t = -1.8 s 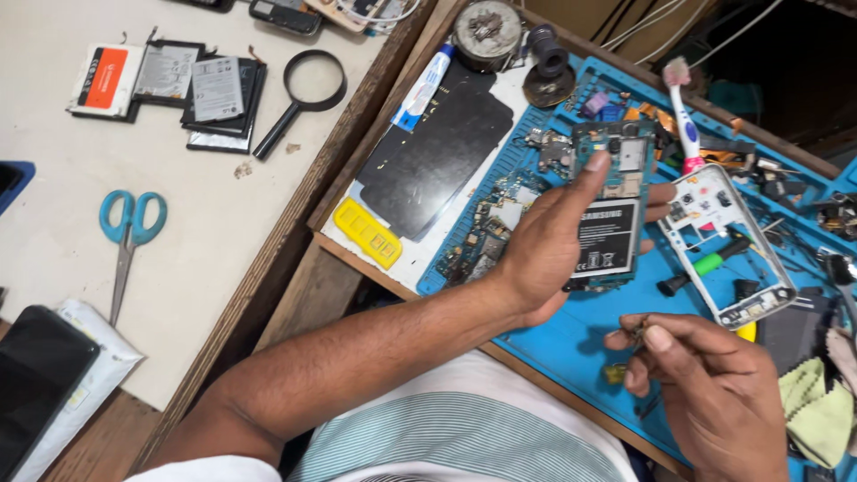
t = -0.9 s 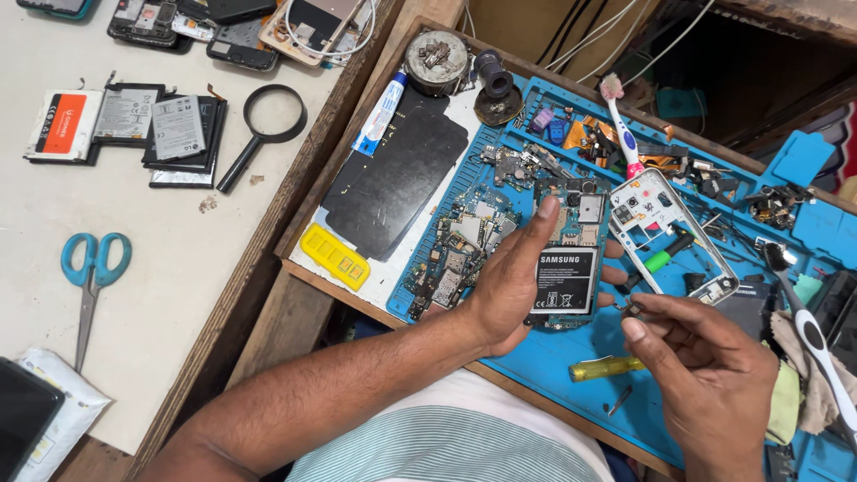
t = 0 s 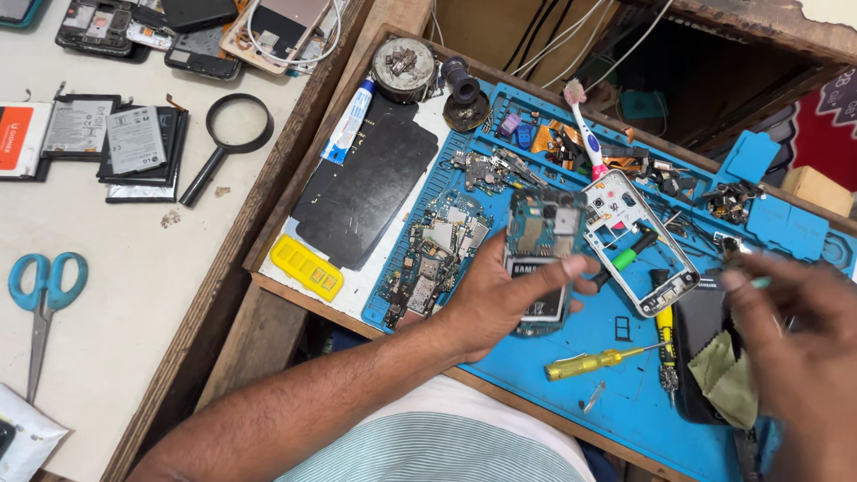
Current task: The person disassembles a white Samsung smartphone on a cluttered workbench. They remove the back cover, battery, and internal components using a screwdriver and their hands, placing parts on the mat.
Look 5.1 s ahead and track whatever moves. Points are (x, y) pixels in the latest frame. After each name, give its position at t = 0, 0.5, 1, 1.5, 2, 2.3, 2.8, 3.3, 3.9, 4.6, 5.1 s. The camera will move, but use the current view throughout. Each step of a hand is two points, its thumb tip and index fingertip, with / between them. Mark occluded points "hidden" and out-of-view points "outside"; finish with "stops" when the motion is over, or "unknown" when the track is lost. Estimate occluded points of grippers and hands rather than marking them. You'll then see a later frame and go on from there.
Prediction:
Samsung phone chassis with screen: (541, 261) (544, 265) (538, 249) (550, 262) (572, 277) (570, 278) (577, 288) (587, 299) (574, 296) (572, 293) (552, 297)
black Samsung battery: (538, 291) (538, 289) (540, 273) (550, 283) (566, 310) (559, 320) (560, 333) (562, 342) (557, 327) (548, 343) (551, 307)
teal phone motherboard with long thin arm: (545, 224) (550, 223) (541, 207) (552, 217) (580, 242) (579, 245) (584, 259) (600, 269) (592, 260) (588, 261) (565, 245)
white phone housing frame: (637, 242) (633, 240) (613, 297) (541, 339) (538, 355) stops
left hand: (574, 263)/(578, 244) (513, 204)/(577, 228) (502, 198)/(568, 206) (502, 204)/(582, 216) (552, 263)/(588, 227) (561, 271)/(574, 204) (564, 307)/(589, 205) (583, 301)/(603, 227) (540, 253)/(600, 267) (567, 280)/(595, 225) (523, 231)/(577, 224)
right hand: (731, 276)/(747, 263) (675, 282)/(709, 253) (649, 338)/(679, 286) (556, 384)/(579, 348) (566, 362)/(596, 323) (545, 362)/(572, 304) (550, 369)/(590, 300) (543, 372)/(596, 312) (531, 376)/(586, 305) (572, 341)/(578, 303) (575, 355)/(577, 325)

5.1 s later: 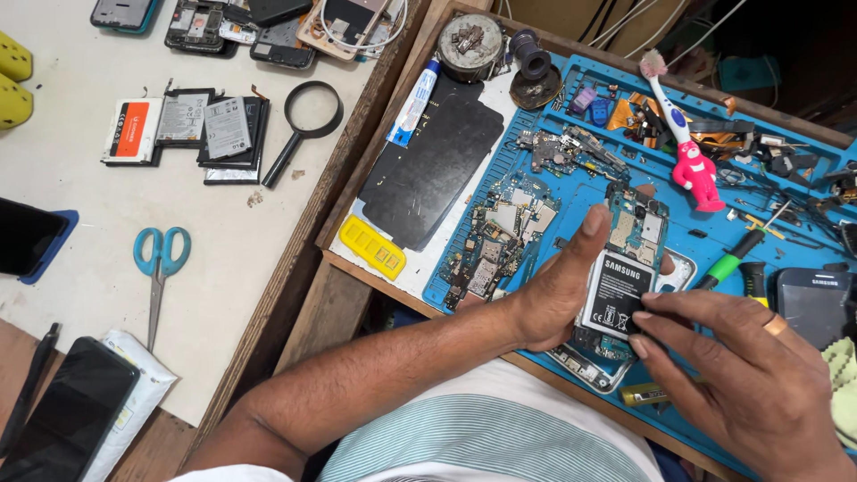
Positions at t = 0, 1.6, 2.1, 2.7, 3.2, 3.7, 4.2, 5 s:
Samsung phone chassis with screen: (619, 284) (644, 260) (623, 252) (617, 252) (617, 252) (617, 252) (628, 251) (656, 312)
black Samsung battery: (617, 295) (739, 272) (686, 241) (94, 41) (144, 114) stops
teal phone motherboard with long thin arm: (636, 228) (648, 214) (636, 211) (625, 208) (625, 208) (625, 208) (644, 212) (715, 273)
left hand: (587, 211)/(652, 205) (668, 262)/(654, 166) (665, 265)/(653, 236) (124, 36)/(121, 22) (91, 108)/(84, 67) (572, 239)/(585, 180) (626, 222)/(639, 167) (661, 265)/(702, 252)
right hand: (643, 347)/(646, 315) (794, 286)/(812, 236) (716, 269)/(704, 243) (662, 323)/(674, 279) (643, 307)/(664, 267) (617, 344)/(667, 281) (631, 338)/(674, 292) (696, 307)/(758, 260)

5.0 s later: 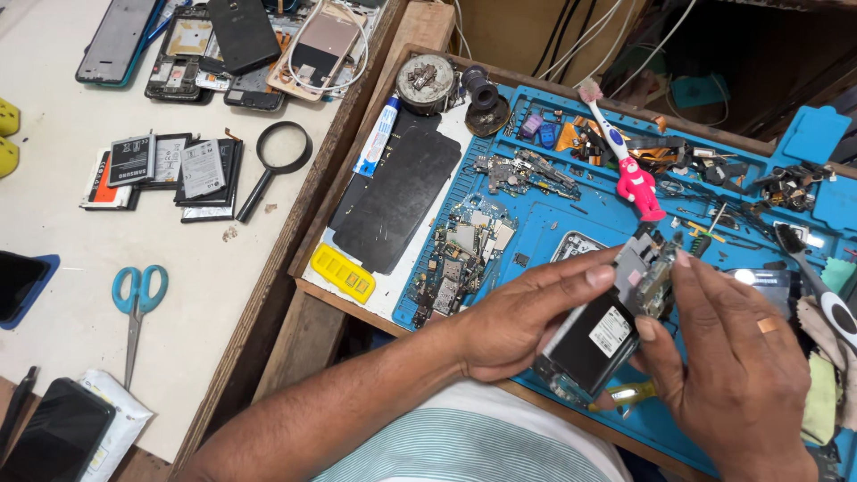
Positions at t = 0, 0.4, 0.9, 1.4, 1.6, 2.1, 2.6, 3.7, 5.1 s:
Samsung phone chassis with screen: (605, 319) (602, 308) (591, 297) stops
teal phone motherboard with long thin arm: (652, 278) (736, 278) (836, 258) (655, 281) (635, 270) (682, 251) (716, 240) (660, 262) (629, 339)
left hand: (599, 273)/(641, 261) (585, 256)/(634, 241) (591, 272)/(618, 244) (627, 366)/(635, 285) (609, 355)/(633, 320) (594, 315)/(625, 307) (568, 299)/(577, 314) (601, 387)/(585, 387) (601, 349)/(603, 354)
right hand: (640, 312)/(686, 264) (717, 305)/(699, 276) (853, 283)/(753, 245) (645, 320)/(692, 270) (666, 316)/(700, 260) (731, 288)/(741, 285) (762, 282)/(763, 279) (695, 312)/(715, 272) (660, 340)/(670, 320)

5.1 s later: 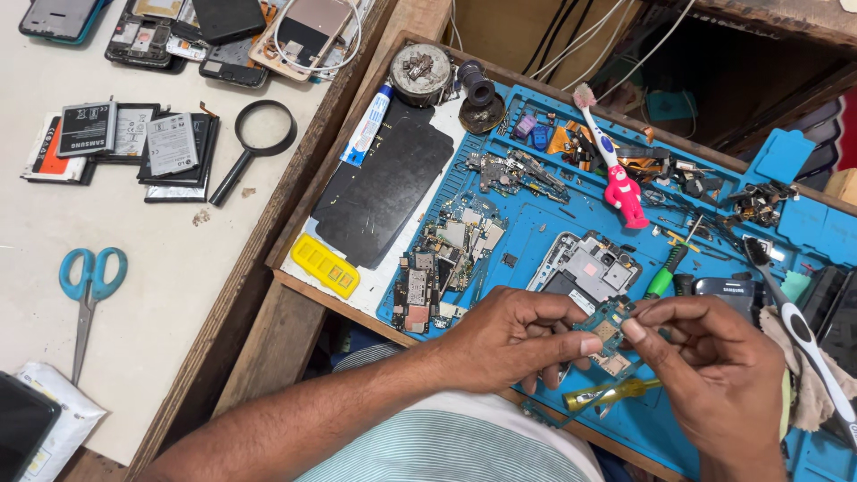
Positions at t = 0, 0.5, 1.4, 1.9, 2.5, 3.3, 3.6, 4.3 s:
teal phone motherboard with long thin arm: (611, 337) (606, 344) (615, 373) (612, 379) (610, 382) (610, 375) (600, 369) (589, 320)
left hand: (590, 347)/(587, 351) (583, 338)/(590, 348) (592, 381)/(577, 383) (591, 389)/(579, 378) (594, 397)/(578, 379) (589, 379)/(580, 371) (587, 373)/(572, 366) (583, 321)/(559, 333)
right hand: (638, 339)/(648, 320) (678, 334)/(651, 317) (662, 320)/(657, 299) (651, 347)/(633, 335) (649, 347)/(628, 350) (656, 338)/(640, 329) (674, 340)/(663, 318) (717, 342)/(725, 322)

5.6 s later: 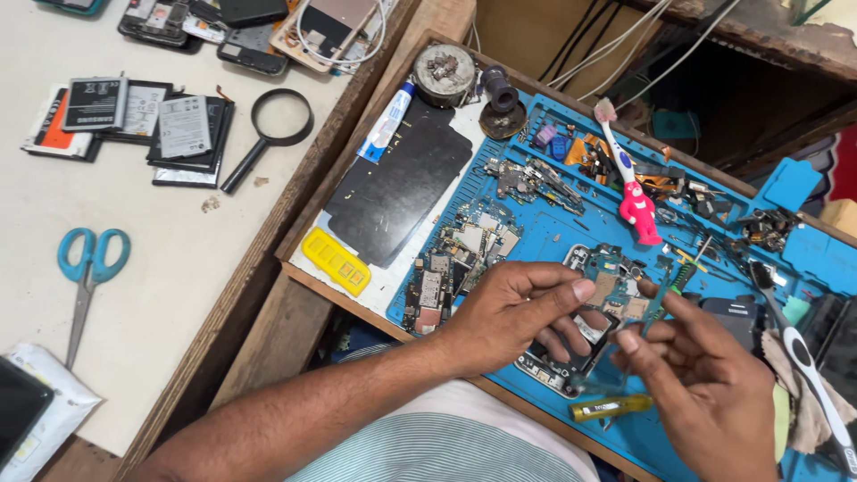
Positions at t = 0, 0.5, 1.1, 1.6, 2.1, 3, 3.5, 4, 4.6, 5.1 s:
teal phone motherboard with long thin arm: (616, 288) (610, 277) (609, 275) (622, 289) (621, 292) (621, 299) (625, 301) (638, 301) (644, 301) (679, 294)
left hand: (577, 288)/(597, 300) (571, 284)/(590, 288) (568, 278)/(585, 288) (601, 327)/(613, 285) (576, 291)/(591, 302) (579, 293)/(589, 313) (587, 299)/(580, 325) (594, 317)/(596, 326) (593, 322)/(600, 320) (600, 348)/(611, 325)
right hand: (635, 346)/(654, 291) (653, 319)/(642, 294) (656, 326)/(640, 301) (618, 349)/(623, 320) (692, 321)/(700, 311) (662, 326)/(659, 296) (667, 326)/(665, 295) (671, 323)/(679, 301) (676, 319)/(683, 301) (705, 315)/(714, 303)

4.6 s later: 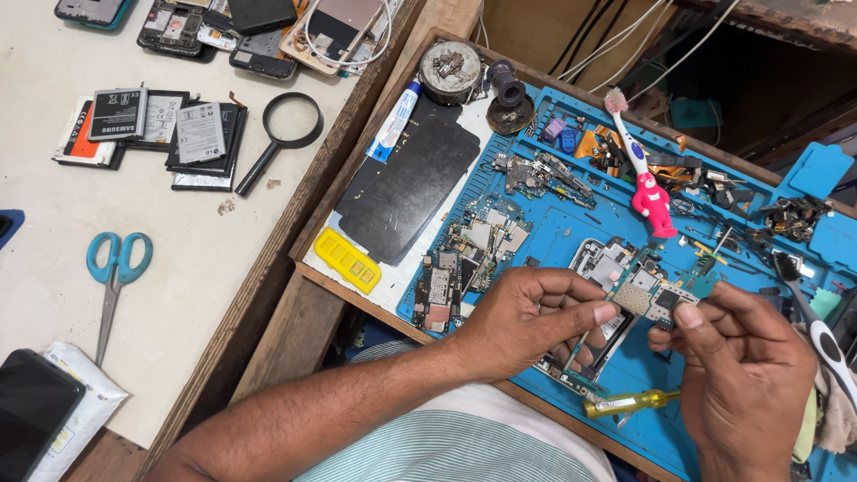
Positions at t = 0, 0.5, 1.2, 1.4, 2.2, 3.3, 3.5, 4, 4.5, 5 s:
teal phone motherboard with long thin arm: (656, 295) (693, 287) (648, 291) (652, 287) (739, 280) (776, 294) (776, 299) (782, 294) (762, 300) (616, 307)
scrap circuit board with copper patch: (438, 291) (438, 291) (438, 291) (438, 291) (438, 291) (444, 282) (453, 283) (466, 288) (481, 292) hidden
scrap circuit board with silver shields: (487, 237) (487, 237) (487, 237) (487, 237) (487, 237) (487, 237) (496, 243) (507, 246) (502, 234) (479, 233)
left hand: (603, 316)/(611, 314) (609, 342)/(622, 319) (601, 316)/(611, 306) (597, 302)/(610, 301) (594, 315)/(610, 304) (459, 333)/(445, 194) (469, 321)/(468, 194) (464, 322)/(488, 209) (497, 312)/(520, 241) (562, 306)/(568, 276)
right hand: (690, 313)/(699, 294) (721, 309)/(732, 297) (683, 299)/(685, 286) (691, 298)/(687, 286) (762, 298)/(782, 295) (786, 329)/(764, 322) (787, 337)/(764, 328) (779, 343)/(770, 342) (775, 338)/(757, 335) (657, 321)/(684, 288)

